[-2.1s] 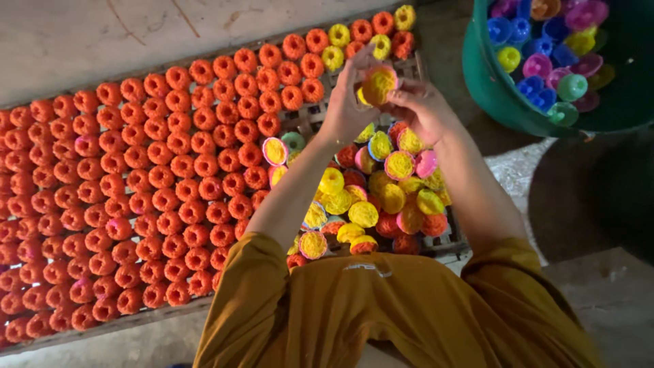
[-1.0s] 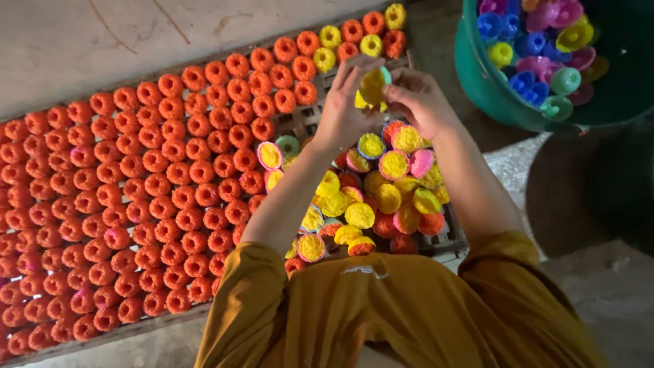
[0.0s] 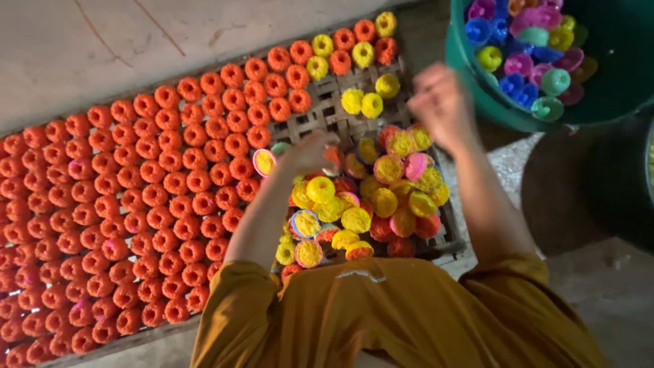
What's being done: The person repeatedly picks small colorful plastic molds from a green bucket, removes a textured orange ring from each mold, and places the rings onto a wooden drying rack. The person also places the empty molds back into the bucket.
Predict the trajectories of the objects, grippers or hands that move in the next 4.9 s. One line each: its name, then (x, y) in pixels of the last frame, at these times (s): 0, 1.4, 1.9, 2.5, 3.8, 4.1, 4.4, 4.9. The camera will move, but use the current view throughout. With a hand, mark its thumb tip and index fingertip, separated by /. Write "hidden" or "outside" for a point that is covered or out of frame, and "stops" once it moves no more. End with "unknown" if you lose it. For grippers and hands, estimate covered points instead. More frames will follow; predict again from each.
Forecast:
orange textured ring: (332, 157) (324, 114) (323, 141) stops
orange textured ring: hidden hidden (288, 129) (288, 129) (288, 129) (288, 129) (288, 129) (312, 121)
pink plastic mold: (265, 163) (265, 163) (278, 169) (316, 113) (360, 86) (402, 96) (589, 19) hidden
yellow textured ring: (264, 163) (264, 163) (277, 145) (299, 118) (260, 136) stops
mint green plastic mold: (280, 150) (280, 150) (280, 150) hidden (279, 137) (380, 106) (550, 29) hidden
left hand: (335, 168)/(339, 139) (339, 134)/(331, 90) (287, 175)/(280, 148) (317, 116)/(319, 95) (280, 128)/(276, 109) (380, 130)/(361, 82) (309, 104)/(310, 88) (319, 115)/(315, 105)
right hand: (421, 101)/(428, 90) (362, 108)/(363, 97) (338, 135)/(350, 118) (320, 131)/(324, 114) (356, 115)/(375, 96) (390, 112)/(400, 85) (525, 49)/(619, 14) (342, 119)/(339, 100)

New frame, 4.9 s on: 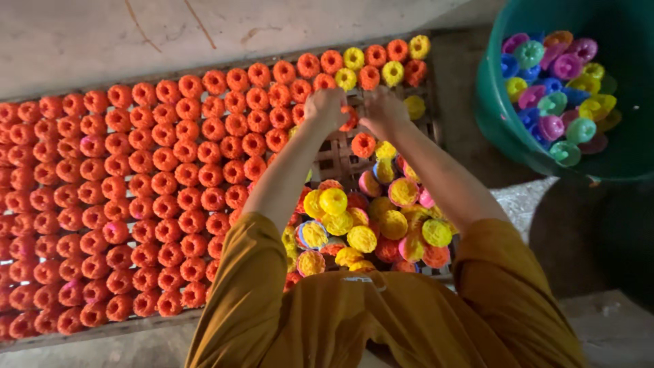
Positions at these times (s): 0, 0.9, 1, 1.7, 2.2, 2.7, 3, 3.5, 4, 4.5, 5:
yellow textured ring: (414, 106) hidden hidden (410, 101) (423, 86) (412, 86) stops
yellow textured ring: (384, 110) (378, 107) (375, 112) (392, 86) stops
orange textured ring: (363, 145) (363, 145) (363, 145) (363, 145) (363, 145) (363, 145) (358, 137) (339, 131) (327, 125) stops
orange textured ring: (347, 118) hidden hidden hidden (351, 101) (345, 96) stops
yellow textured ring: (386, 150) (386, 150) (386, 150) (386, 150) (386, 150) (386, 150) hidden hidden hidden (385, 134) (343, 115)
left hand: (342, 116)/(339, 106) (356, 95)/(364, 88) (360, 100)/(364, 89) (364, 103)/(371, 94) (347, 98)/(358, 82) (285, 130)/(289, 119) (292, 134)/(291, 126) (307, 131)/(297, 115) (303, 130)/(292, 114) (295, 154)/(295, 141) (302, 187)/(292, 150)
right hand: (364, 122)/(364, 104) (381, 105)/(386, 93) (382, 113)/(385, 95) (410, 86)/(412, 78) (426, 82)/(439, 73) (418, 81)/(420, 72) (366, 127)/(364, 117) (345, 127)/(350, 113) (329, 119)/(338, 114) (382, 140)/(382, 137) (346, 112)/(353, 101)

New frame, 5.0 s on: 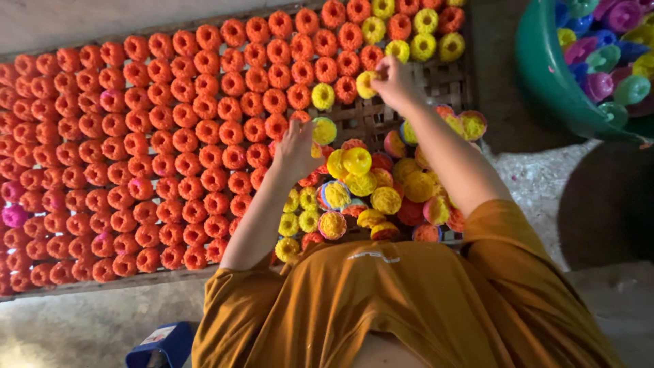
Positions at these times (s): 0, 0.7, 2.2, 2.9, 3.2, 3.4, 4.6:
yellow textured ring: hidden (395, 74) (392, 80) (414, 80) stops
mint green plastic mold: (323, 131) (323, 131) (334, 121) (443, 81) (470, 61) (621, 6) hidden
yellow textured ring: (323, 131) hidden (335, 122) hidden hidden hidden (424, 76)
blue plastic mold: hidden hidden (406, 131) (405, 118) (404, 112) (404, 108) (382, 77)
yellow textured ring: hidden hidden hidden hidden hidden (406, 108) (383, 76)
left hand: (321, 160)/(312, 122) (395, 99)/(374, 50) (348, 135)/(333, 106) (414, 130)/(402, 112) (406, 131)/(398, 123) (398, 103)/(395, 96) (369, 75)/(369, 62)
right hand: (371, 81)/(380, 68) (399, 86)/(400, 70) (392, 79)/(402, 71) (421, 96)/(449, 76) (441, 80)/(479, 69) (559, 19)/(599, 6) (426, 73)/(438, 65)

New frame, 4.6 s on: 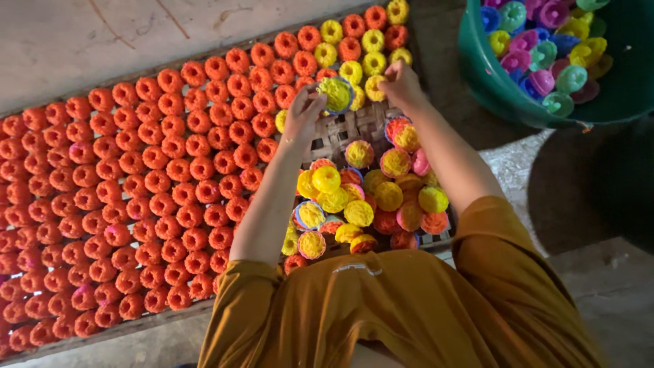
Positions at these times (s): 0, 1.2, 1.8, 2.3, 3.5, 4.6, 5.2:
blue plastic mold: (335, 95) (448, 52) hidden hidden hidden hidden hidden
yellow textured ring: (334, 95) (404, 78) (398, 84) (397, 86) (390, 77) stops
pink plastic mold: (359, 154) hidden (361, 154) (349, 137) hidden hidden hidden
pink plastic mold: hidden hidden hidden hidden hidden (358, 90) (392, 119)
left hand: (322, 96)/(321, 83) (362, 171)/(360, 143) (361, 166)/(358, 146) (352, 148)/(344, 127) (346, 170)/(345, 160) (327, 150)/(320, 120) (320, 134)/(318, 114)
right hand: (379, 84)/(389, 75) (422, 71)/(459, 58) (396, 96)/(402, 78) (398, 78)/(410, 73) (438, 39)/(474, 23) (359, 110)/(374, 85) (379, 118)/(390, 89)

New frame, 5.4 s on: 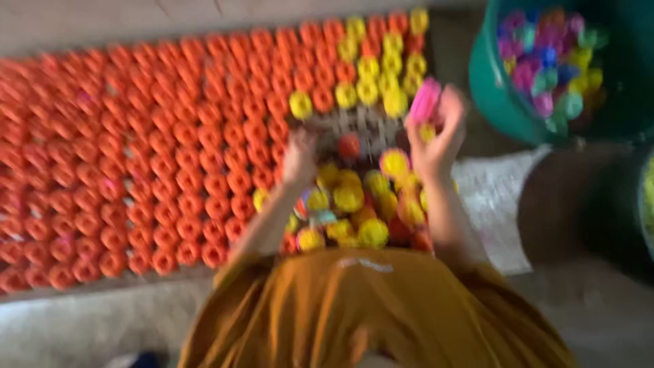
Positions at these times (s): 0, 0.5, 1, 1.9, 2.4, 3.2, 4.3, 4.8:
mint green plastic mold: (327, 137) (331, 140) (317, 119) (332, 137) (347, 146) (375, 100) hidden hidden
orange textured ring: hidden (342, 144) (336, 114) (317, 139) stops
blue plastic mold: (348, 147) (348, 147) (348, 147) (344, 133) (357, 142) (386, 103) hidden hidden
yellow textured ring: (395, 101) (395, 101) (395, 101) (395, 101) (391, 112) (362, 115) stops
yellow plastic mold: hidden hidden hidden hidden hidden hidden (341, 150) (338, 136)
left hand: (322, 146)/(323, 123) (322, 151)/(332, 132) (331, 137)/(317, 112) (336, 141)/(343, 127) (355, 155)/(359, 134) (335, 125)/(335, 96) (325, 151)/(335, 134) (345, 152)/(349, 124)
right hand: (413, 122)/(444, 101) (362, 150)/(362, 131) (354, 130)/(357, 114) (351, 148)/(350, 138) (385, 113)/(386, 101) (370, 115)/(380, 86) (342, 165)/(344, 148) (391, 135)/(389, 118)

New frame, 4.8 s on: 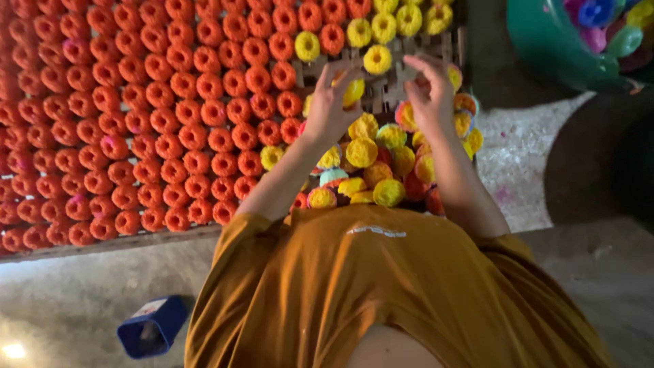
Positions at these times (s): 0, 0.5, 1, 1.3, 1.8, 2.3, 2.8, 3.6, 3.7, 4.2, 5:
yellow plastic mold: (350, 90) (362, 80) (381, 96) (386, 94) (394, 94) (360, 80) (358, 88) hidden hidden hidden hidden
pink plastic mold: hidden (418, 100) (406, 94) (403, 91) (409, 80) (376, 80) (374, 87) hidden hidden hidden hidden
pink plastic mold: hidden hidden hidden hidden (439, 97) (443, 75) (440, 77) hidden hidden hidden hidden
yellow textured ring: hidden hidden hidden hidden (440, 97) (441, 74) stops
mint green plastic mold: hidden hidden hidden hidden hidden hidden hidden hidden hidden (460, 100) (610, 17)
blue mold with orange ring: hidden hidden hidden hidden (411, 125) (411, 125) (411, 125) (411, 125) (413, 115) (412, 111) (423, 71)
left hand: (358, 108)/(363, 76) (369, 99)/(366, 67) (383, 86)/(402, 74) (393, 103)/(400, 79) (411, 99)/(413, 70) (370, 74)/(373, 58) (359, 88)/(366, 72) (415, 104)/(424, 93) (398, 124)/(404, 119) (412, 116)/(406, 97) (413, 74)/(411, 53)
right hand: (409, 88)/(407, 68) (410, 124)/(415, 84) (399, 121)/(420, 71) (409, 112)/(417, 93) (452, 81)/(455, 68) (451, 78)/(465, 62) (437, 76)/(463, 47) (586, 26)/(622, 10) (490, 89)/(501, 89) (458, 116)/(469, 103) (584, 33)/(619, 27)

